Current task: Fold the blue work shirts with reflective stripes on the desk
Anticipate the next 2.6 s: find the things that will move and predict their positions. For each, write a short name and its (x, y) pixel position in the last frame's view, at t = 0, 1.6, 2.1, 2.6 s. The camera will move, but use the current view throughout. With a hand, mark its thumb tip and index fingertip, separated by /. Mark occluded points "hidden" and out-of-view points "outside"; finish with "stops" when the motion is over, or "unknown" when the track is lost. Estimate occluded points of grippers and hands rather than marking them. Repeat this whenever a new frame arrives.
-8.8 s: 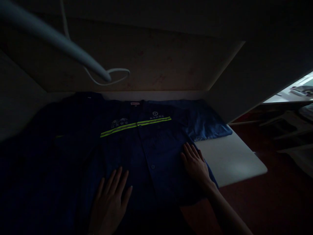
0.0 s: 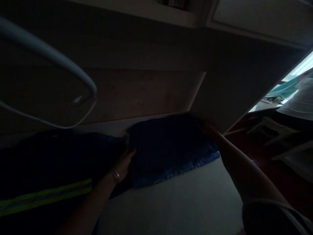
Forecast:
blue work shirt with reflective stripe and chest logos: (169, 145) (171, 165) stops
blue work shirt with reflective stripe: (44, 202) outside outside outside
right hand: (198, 124)/(203, 121) (118, 160)/(121, 161) (118, 133)/(122, 131) (159, 116)/(160, 115)

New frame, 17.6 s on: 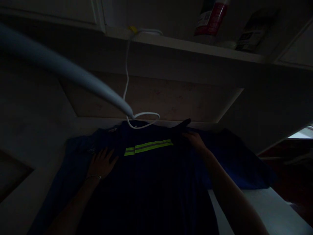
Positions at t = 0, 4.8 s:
blue work shirt with reflective stripe: (149, 183) (126, 174)
right hand: (182, 133)/(181, 132) (166, 146)/(166, 145)

